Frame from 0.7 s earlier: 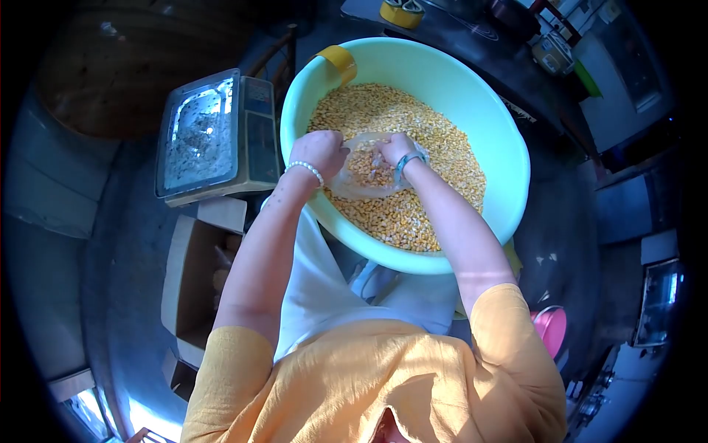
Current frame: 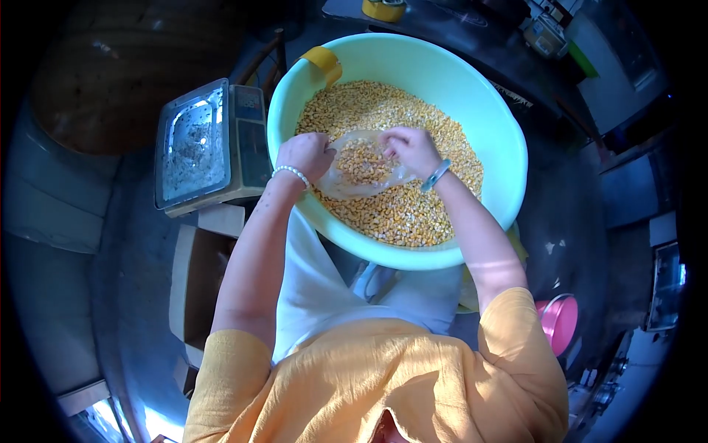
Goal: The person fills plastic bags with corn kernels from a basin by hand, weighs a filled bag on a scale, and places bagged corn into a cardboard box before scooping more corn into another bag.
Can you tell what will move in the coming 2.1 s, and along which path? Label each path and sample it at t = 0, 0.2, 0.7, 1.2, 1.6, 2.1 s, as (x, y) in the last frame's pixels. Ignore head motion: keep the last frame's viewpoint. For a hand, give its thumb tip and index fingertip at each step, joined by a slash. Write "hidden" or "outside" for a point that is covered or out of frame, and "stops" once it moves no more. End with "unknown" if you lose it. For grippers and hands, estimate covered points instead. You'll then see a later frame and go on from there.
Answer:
right hand: (392, 143)/(381, 142) (425, 133)/(424, 129) (404, 161)/(408, 164) (407, 163)/(410, 165) (411, 118)/(410, 130) (324, 149)/(327, 151)

